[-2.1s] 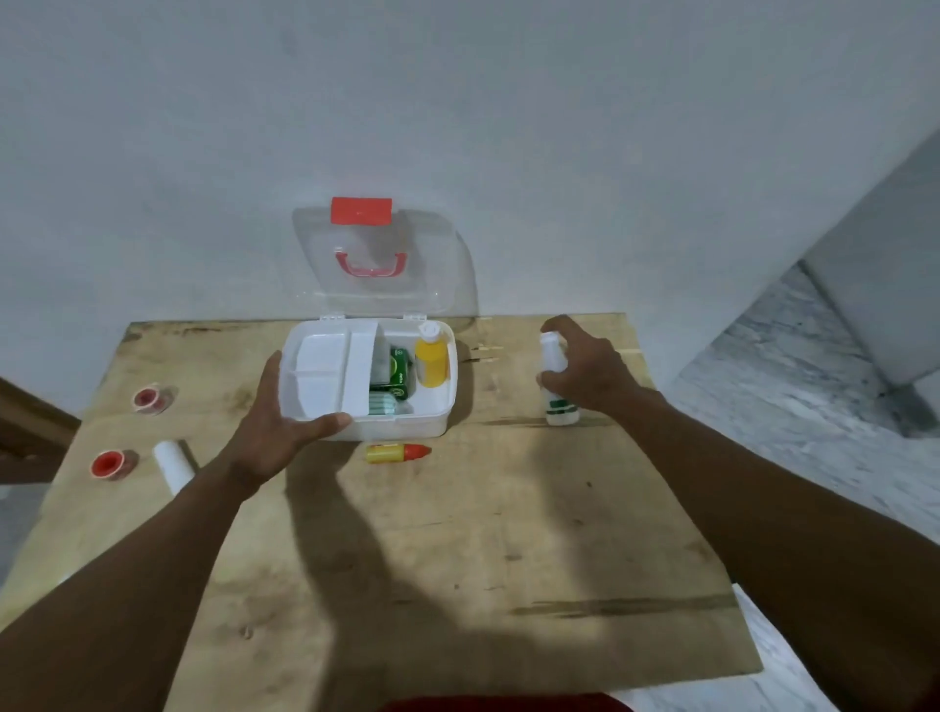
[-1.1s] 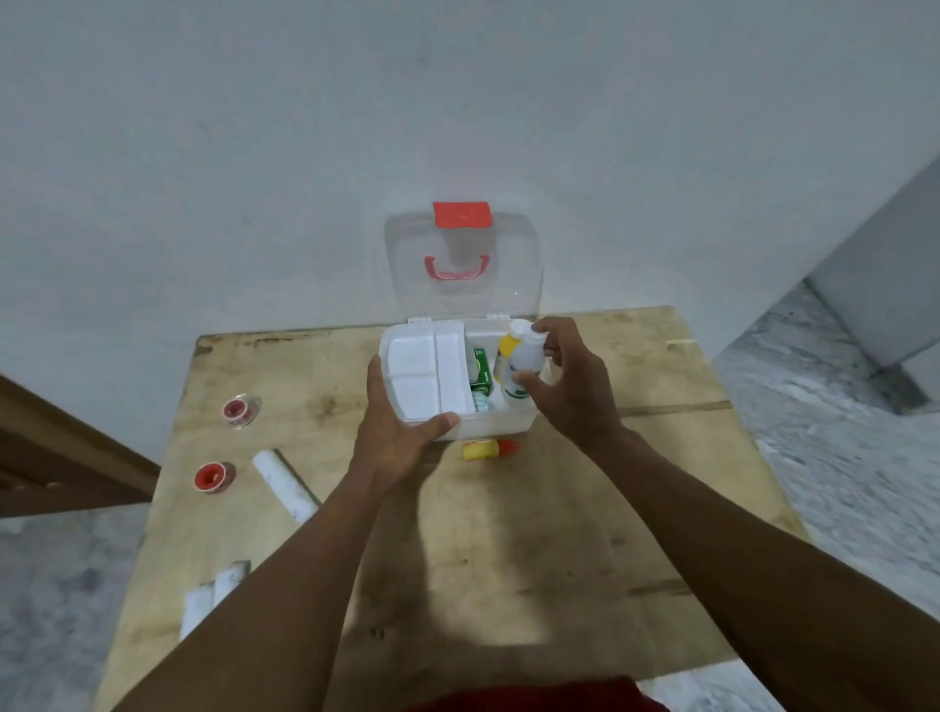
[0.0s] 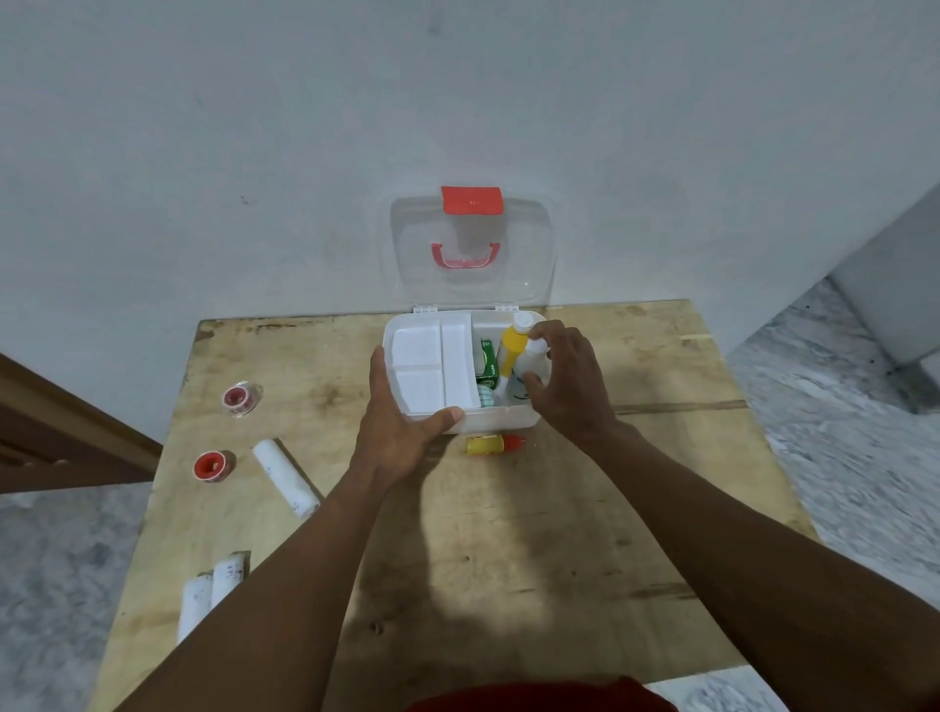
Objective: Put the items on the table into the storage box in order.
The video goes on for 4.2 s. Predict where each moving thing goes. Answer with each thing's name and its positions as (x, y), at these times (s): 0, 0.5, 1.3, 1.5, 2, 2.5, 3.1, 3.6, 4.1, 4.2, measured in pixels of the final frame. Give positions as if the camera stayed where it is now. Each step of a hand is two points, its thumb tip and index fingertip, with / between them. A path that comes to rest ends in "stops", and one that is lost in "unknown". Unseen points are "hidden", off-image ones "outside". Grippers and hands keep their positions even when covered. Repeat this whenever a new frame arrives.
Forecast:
small yellow bottle with red cap: (493, 443) (493, 443) (493, 449) (507, 450) (539, 389) (509, 371) (502, 378) (498, 382) (505, 385) (505, 385)
right hand: (528, 381)/(533, 339) (534, 421)/(538, 403) (507, 460)/(507, 444) (512, 461)/(515, 442) (544, 387)/(548, 350) (510, 371)/(515, 360) (506, 371)/(505, 368) (515, 374)/(510, 372) (523, 374)/(523, 382) (538, 384)/(539, 379)

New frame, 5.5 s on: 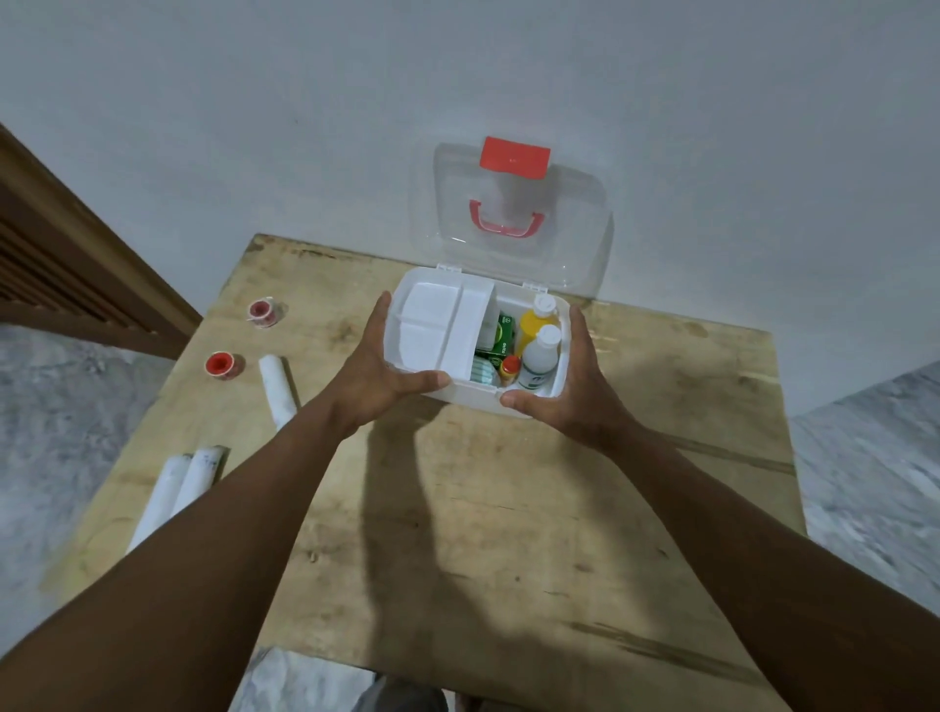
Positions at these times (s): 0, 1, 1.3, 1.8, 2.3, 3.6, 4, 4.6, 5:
pair of wrapped white bandage rolls: (178, 492) (178, 489) (186, 484) (198, 478) (365, 341) (474, 297) (502, 324) (506, 340) (504, 345)
left hand: (452, 375)/(421, 303) (199, 517)/(180, 499) (198, 519)/(170, 491) (210, 505)/(163, 477) (376, 369)/(381, 368) (492, 289)/(493, 285) (512, 327)/(507, 322) (515, 355)/(503, 350) (499, 340)/(501, 309)
right hand: (496, 395)/(549, 306) (494, 403)/(539, 309) (503, 400)/(534, 315) (504, 401)/(534, 323) (498, 408)/(551, 307) (479, 384)/(520, 290) (475, 378)/(529, 285) stops

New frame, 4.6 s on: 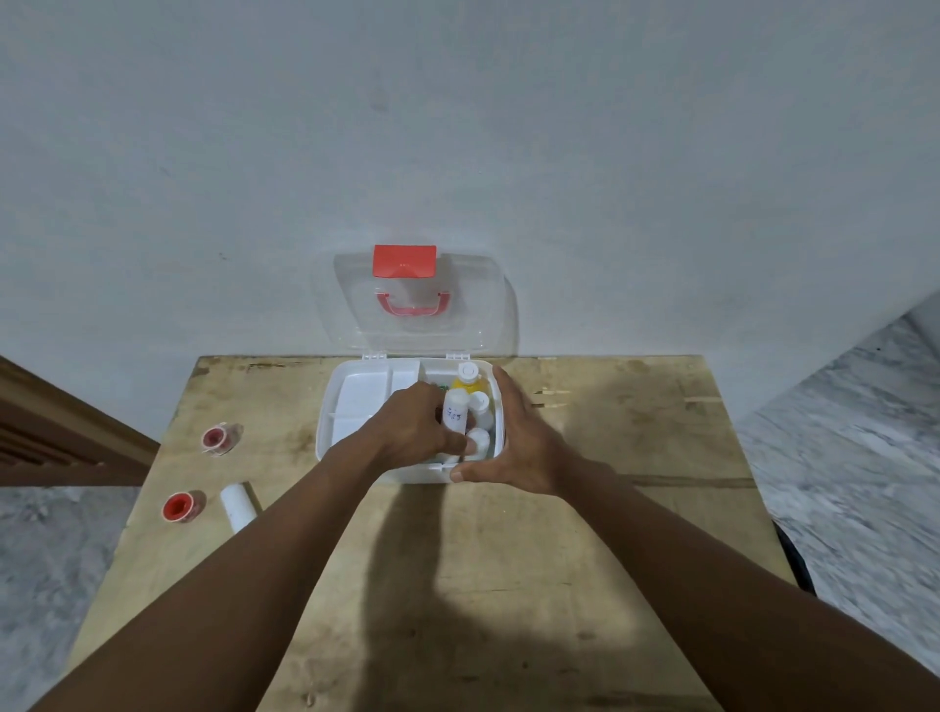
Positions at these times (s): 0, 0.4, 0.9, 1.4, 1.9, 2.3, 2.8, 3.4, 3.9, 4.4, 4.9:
pair of wrapped white bandage rolls: (464, 427) (463, 432) (475, 446) (478, 443) (470, 443) stops
single white bandage roll: (239, 508) (239, 508) (239, 508) (239, 508) (239, 508) (239, 508) (245, 518) (259, 487) (361, 393) (394, 406) (399, 412)
left hand: (475, 441)/(463, 439) (457, 429)/(454, 399) (455, 457)/(462, 435) (451, 444)/(463, 431) (423, 434)/(428, 417) (288, 532)/(276, 506) (270, 535)/(219, 497) (267, 500)/(238, 447) (372, 417)/(361, 360) (405, 429)/(392, 374) (414, 431)/(382, 367)
right hand: (444, 473)/(483, 366) (443, 472)/(482, 368) (445, 473)/(483, 365) (446, 475)/(482, 368) (452, 474)/(476, 366) (455, 483)/(467, 377) (459, 480)/(460, 383) (457, 483)/(467, 378) (453, 485)/(474, 369) stops

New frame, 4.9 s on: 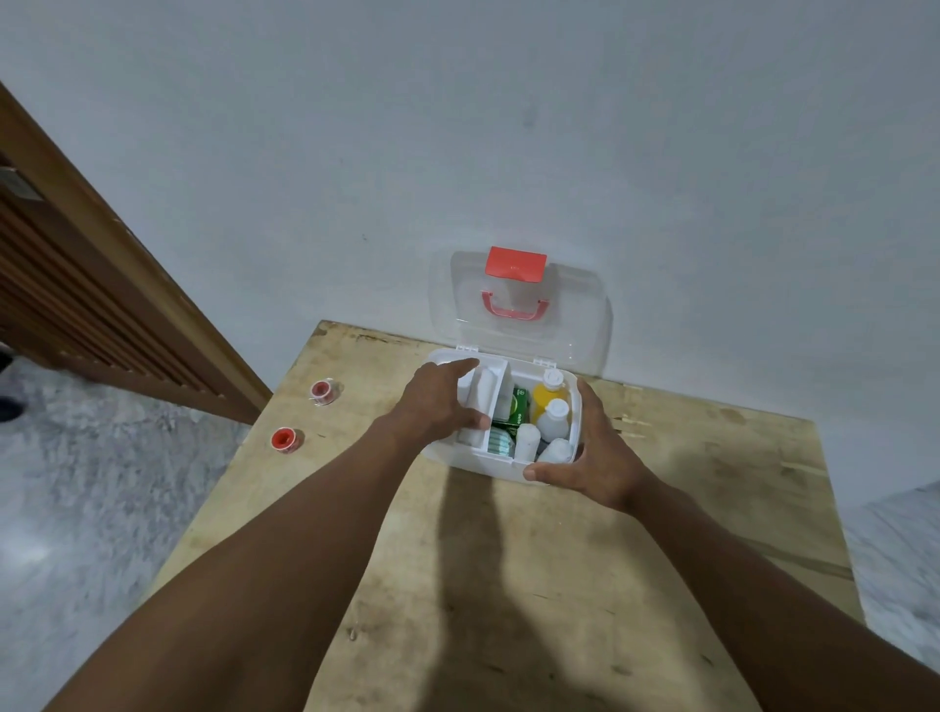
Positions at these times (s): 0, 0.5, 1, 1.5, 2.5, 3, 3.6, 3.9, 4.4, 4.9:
tape roll with bright red core: (285, 439) (285, 439) (285, 439) (299, 432) hidden hidden hidden hidden hidden (444, 405)
tape roll with dark red core: (322, 391) (322, 391) (322, 391) (322, 391) (332, 376) (422, 379) (445, 370) stops
left hand: (491, 422)/(472, 358) (356, 482)/(332, 449) (303, 455)/(267, 416) (316, 425)/(296, 400) (348, 384)/(339, 367) (430, 390)/(421, 364) (446, 377)/(443, 352) (452, 375)/(458, 360) (451, 370)/(448, 343) (461, 409)/(445, 349)
right hand: (522, 477)/(564, 379) (526, 476)/(551, 380) (500, 475)/(561, 375) (531, 476)/(576, 382) (531, 474)/(574, 383) (515, 491)/(552, 391) (517, 479)/(561, 378) stops

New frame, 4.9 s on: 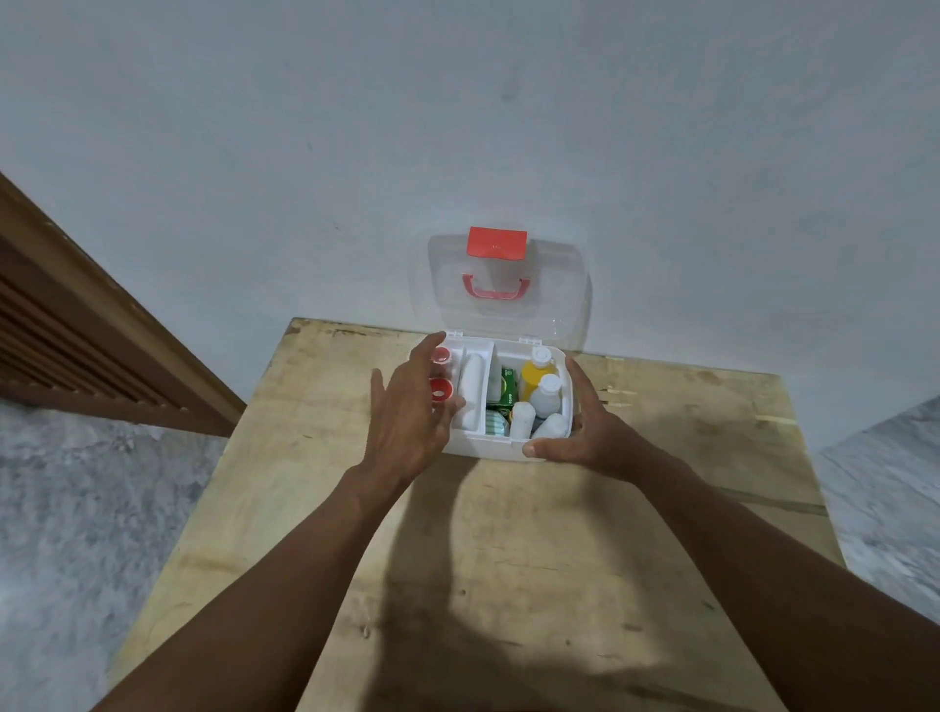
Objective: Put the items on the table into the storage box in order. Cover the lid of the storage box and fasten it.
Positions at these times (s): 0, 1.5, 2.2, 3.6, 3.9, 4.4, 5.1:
clear box lid with red handle and latch: (505, 286) (496, 287) (487, 345) (492, 391) (494, 391) (493, 389) (493, 381)
left hand: (457, 396)/(436, 337) (467, 431)/(429, 360) (460, 433)/(414, 364) (436, 428)/(408, 354) (437, 423)/(409, 352) (458, 445)/(414, 366) (463, 441)/(411, 370)
right hand: (522, 456)/(546, 361) (520, 284)/(525, 232) (490, 357)/(498, 360) (492, 445)/(550, 389) (492, 443)/(568, 397) (485, 441)/(559, 397) (494, 441)/(567, 398)

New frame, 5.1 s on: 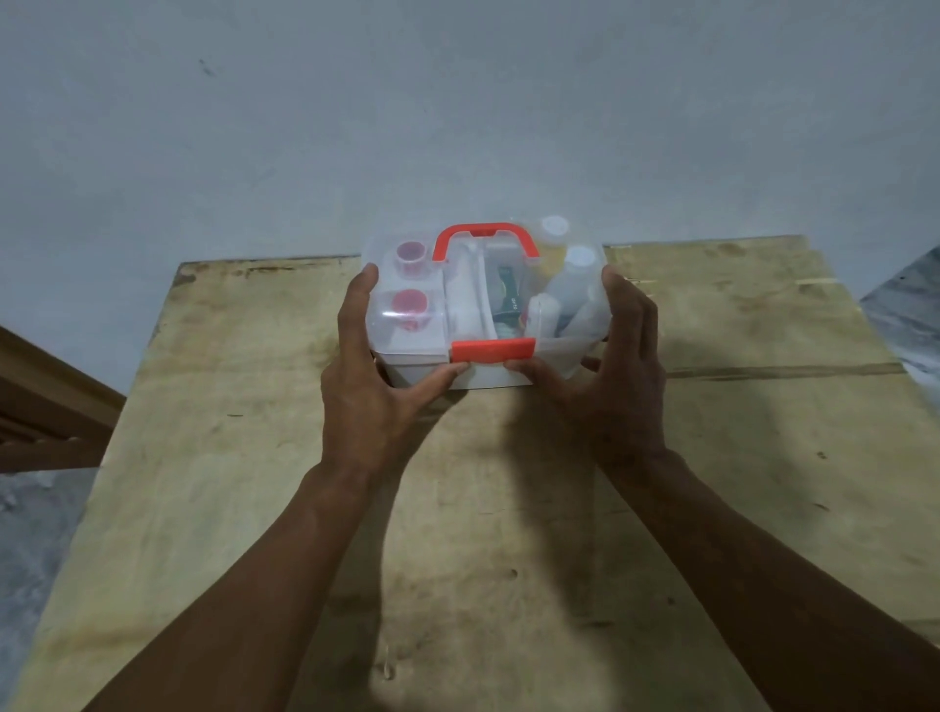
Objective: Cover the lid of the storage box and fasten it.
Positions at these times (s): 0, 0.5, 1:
clear box lid with red handle and latch: (486, 286) (486, 281) (477, 246)
left hand: (472, 360)/(374, 268) (475, 356)/(382, 261) (460, 316)/(370, 222)
right hand: (514, 355)/(604, 274) (509, 354)/(598, 268) (502, 300)/(553, 255)

